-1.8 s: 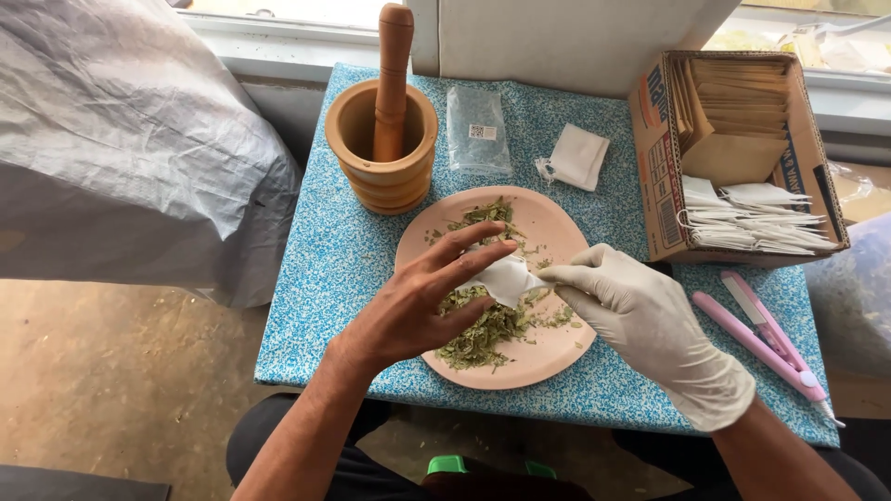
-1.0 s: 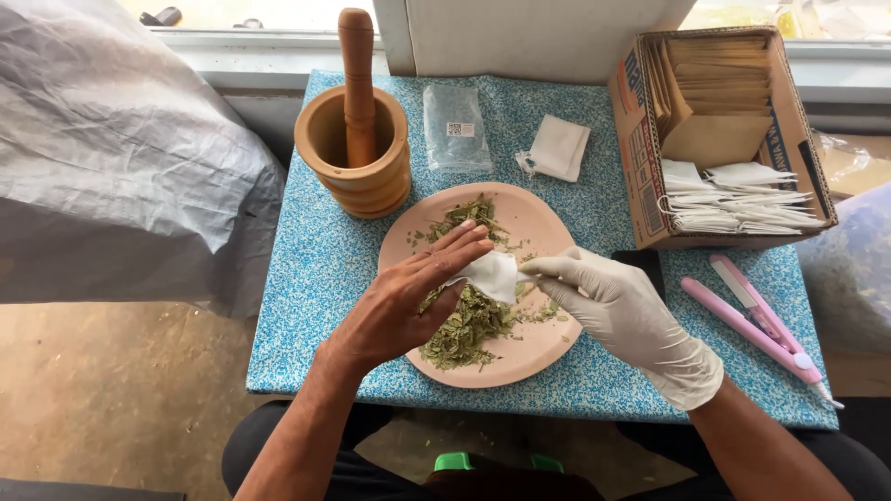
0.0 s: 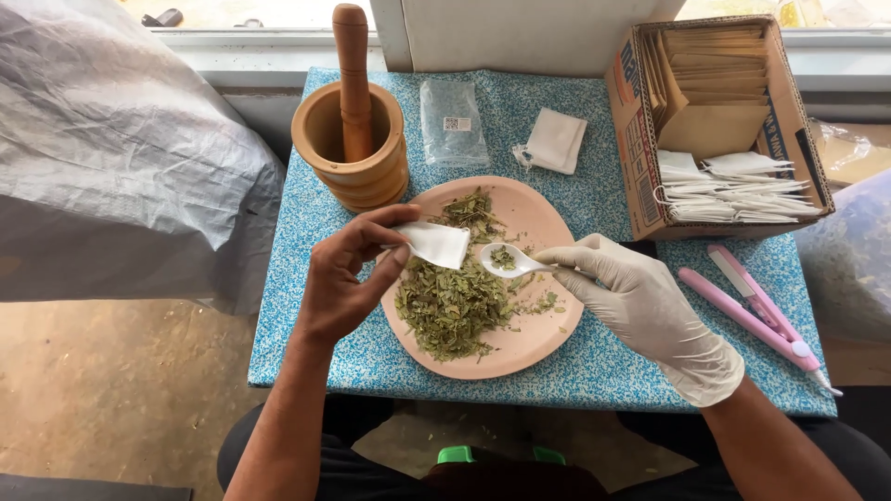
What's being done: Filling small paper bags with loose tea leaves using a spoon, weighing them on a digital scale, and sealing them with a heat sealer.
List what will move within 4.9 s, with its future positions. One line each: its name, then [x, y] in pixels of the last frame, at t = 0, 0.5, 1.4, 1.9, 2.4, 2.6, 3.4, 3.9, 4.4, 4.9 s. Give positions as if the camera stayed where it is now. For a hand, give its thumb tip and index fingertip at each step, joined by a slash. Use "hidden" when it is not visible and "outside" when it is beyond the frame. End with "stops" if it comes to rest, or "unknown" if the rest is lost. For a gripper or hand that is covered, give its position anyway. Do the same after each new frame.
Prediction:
small white paper tea bag: [436, 245] [470, 251] [612, 259] [654, 266] [665, 266] stops
white plastic spoon: [526, 264] [525, 289] [532, 300] stops
left hand: [408, 252]/[410, 244] [440, 261]/[441, 250] [520, 302]/[528, 247] [448, 245]/[452, 214] [433, 233]/[435, 210] [428, 231]/[433, 208] [424, 230]/[429, 213] stops
right hand: [556, 274]/[534, 258] [544, 303]/[543, 293] [625, 270]/[622, 255] [647, 301]/[659, 247] [741, 288]/[766, 268] [722, 325]/[756, 272] [713, 298]/[704, 299] [704, 296]/[686, 286] [625, 350]/[620, 302] [637, 353]/[635, 301]

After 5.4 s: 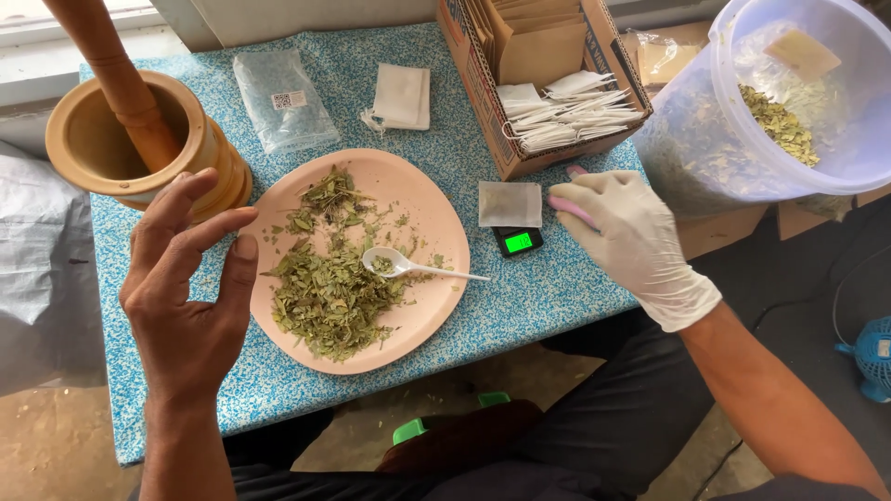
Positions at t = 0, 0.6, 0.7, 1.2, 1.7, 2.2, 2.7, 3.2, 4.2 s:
small white paper tea bag: [510, 203] [510, 203] [510, 203] [509, 203] [516, 203] [517, 204] [519, 205] [483, 209] [329, 235]
left hand: [248, 233]/[245, 214] [243, 231]/[242, 215] [244, 233]/[243, 216] [243, 234]/[245, 217] [242, 233]/[244, 215] [246, 234]/[245, 217] [256, 237]/[257, 216] [358, 267]/[356, 234] [320, 274]/[302, 230]
right hand: [560, 207]/[556, 191] [557, 198]/[569, 179] [562, 206]/[562, 202] [548, 221]/[530, 213] [569, 205]/[554, 211] [594, 213]/[595, 161] [551, 225]/[537, 209] [509, 219]/[486, 190] [414, 249]/[410, 213]

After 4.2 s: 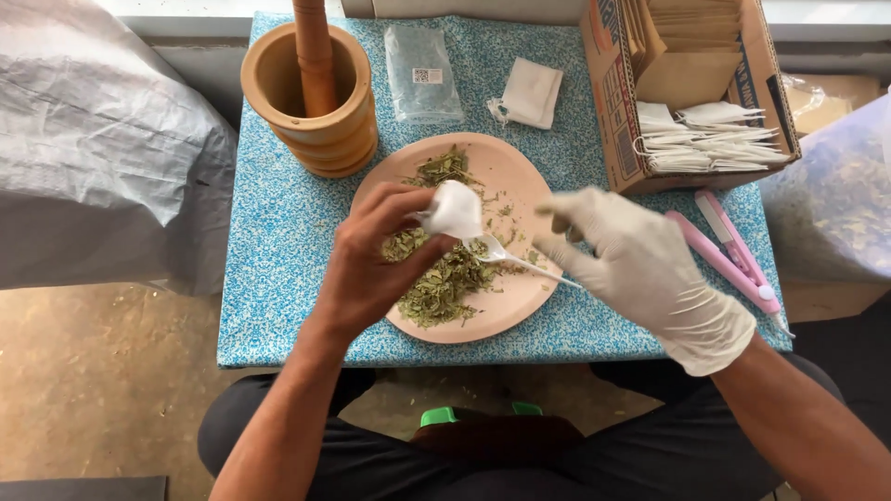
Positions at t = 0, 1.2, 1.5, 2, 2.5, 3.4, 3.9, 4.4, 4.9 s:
small white paper tea bag: [454, 210] [468, 239] [471, 233] [463, 219] [498, 251] [620, 228] stops
white plastic spoon: [517, 260] [541, 218] [501, 216] [524, 236] [524, 243] [525, 259] stops
left hand: [451, 243]/[446, 199] [459, 264]/[460, 218] [461, 261]/[458, 211] [458, 252]/[449, 194] [497, 284]/[508, 215] [455, 234]/[444, 163] [438, 225]/[428, 156] [429, 219]/[422, 159] [427, 217]/[423, 163]
right hand: [537, 241]/[539, 206] [610, 215]/[576, 193] [566, 182]/[565, 211] [564, 243]/[551, 229] [524, 301]/[527, 244] [686, 231]/[669, 216] [749, 227]/[742, 226] [686, 259]/[687, 236] [636, 270]/[648, 248]

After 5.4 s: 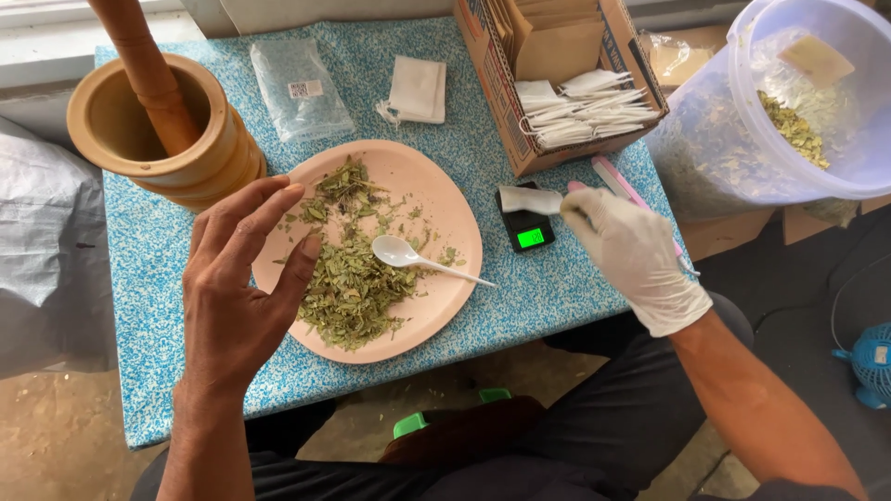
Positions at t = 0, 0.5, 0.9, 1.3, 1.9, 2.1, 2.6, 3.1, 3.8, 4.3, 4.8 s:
small white paper tea bag: [530, 200] [497, 228] [410, 245] [358, 224] [544, 207] [535, 202] [538, 206] [538, 206] [538, 206] [537, 206] [547, 198]
left hand: [313, 239]/[298, 189] [432, 290]/[414, 204] [393, 275]/[380, 227] [353, 252]/[322, 211] [268, 202]/[237, 153] [231, 206]/[197, 158] [209, 203]/[163, 158] [219, 198]/[235, 187] [255, 201]/[264, 188] [269, 207]/[277, 193] [363, 240]/[361, 215]
right hand: [566, 208]/[570, 214] [547, 225]/[538, 229] [451, 201]/[430, 179] [497, 211]/[472, 185] [570, 199]/[557, 179] [563, 192]/[556, 164] [630, 197]/[630, 198] [594, 203]/[602, 203] [572, 207]/[575, 199] [570, 207]/[576, 199] [577, 203]/[567, 147]

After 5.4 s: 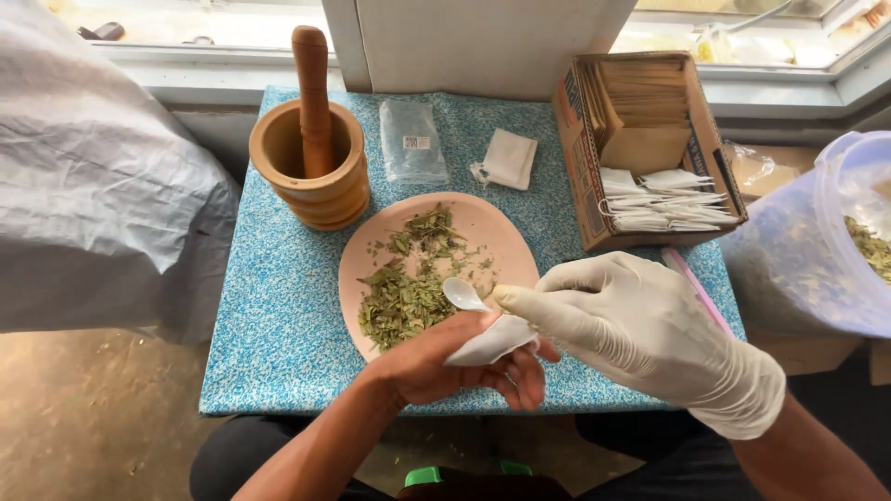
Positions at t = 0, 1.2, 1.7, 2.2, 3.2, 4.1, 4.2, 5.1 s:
small white paper tea bag: [493, 341] [514, 292] [472, 272] [493, 286] [511, 300] [488, 299] [487, 298] [476, 280]
pink heat sealer: [696, 289] [696, 289] [691, 302] [693, 332] [561, 271] [569, 297] [565, 305] [558, 262]
left hand: [494, 313]/[550, 363] [506, 303]/[508, 248] [467, 288]/[457, 228] [479, 297]/[475, 241] [501, 298]/[495, 239] [482, 297]/[486, 289] [479, 289]/[488, 281] [474, 288]/[480, 261]
right hand: [551, 306]/[509, 292] [542, 291]/[533, 299] [668, 328]/[716, 285] [706, 364]/[686, 326] [560, 304]/[543, 274] [567, 327]/[546, 304] [564, 337]/[543, 308] [544, 296]/[523, 262]

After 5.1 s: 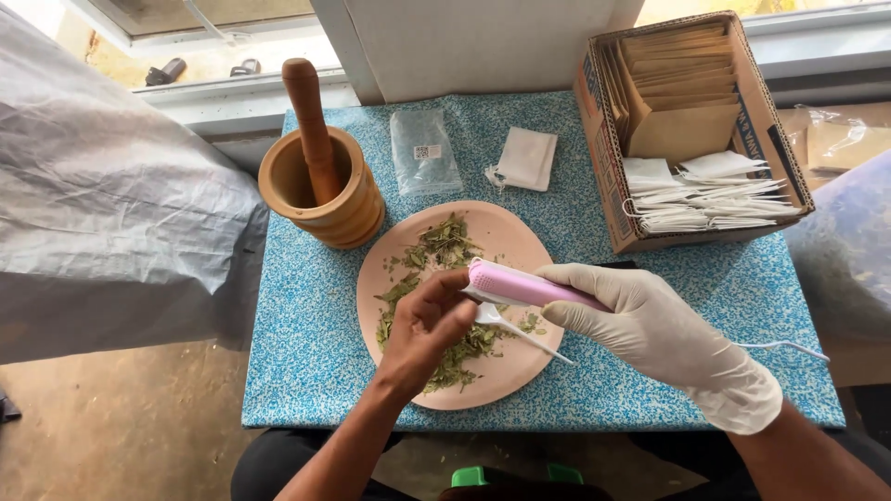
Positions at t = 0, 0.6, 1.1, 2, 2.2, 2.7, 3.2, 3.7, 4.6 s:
small white paper tea bag: [484, 296] [500, 317] [501, 320] [510, 282] [518, 263] [520, 266] stops
pink heat sealer: [543, 291] [538, 299] [537, 301] [550, 266] [558, 248] stops
left hand: [473, 311]/[485, 277] [482, 312]/[490, 288] [483, 316]/[488, 288] [496, 279]/[501, 265] [518, 253]/[518, 243] [523, 254]/[514, 245] [525, 255]/[517, 250] [522, 258]/[518, 252] [525, 258]/[525, 250]
right hand: [550, 316]/[531, 276] [543, 325]/[526, 282] [541, 326]/[522, 284] [553, 293]/[547, 250] [555, 270]/[557, 239] [554, 267]/[558, 234] [560, 264]/[561, 232] stops

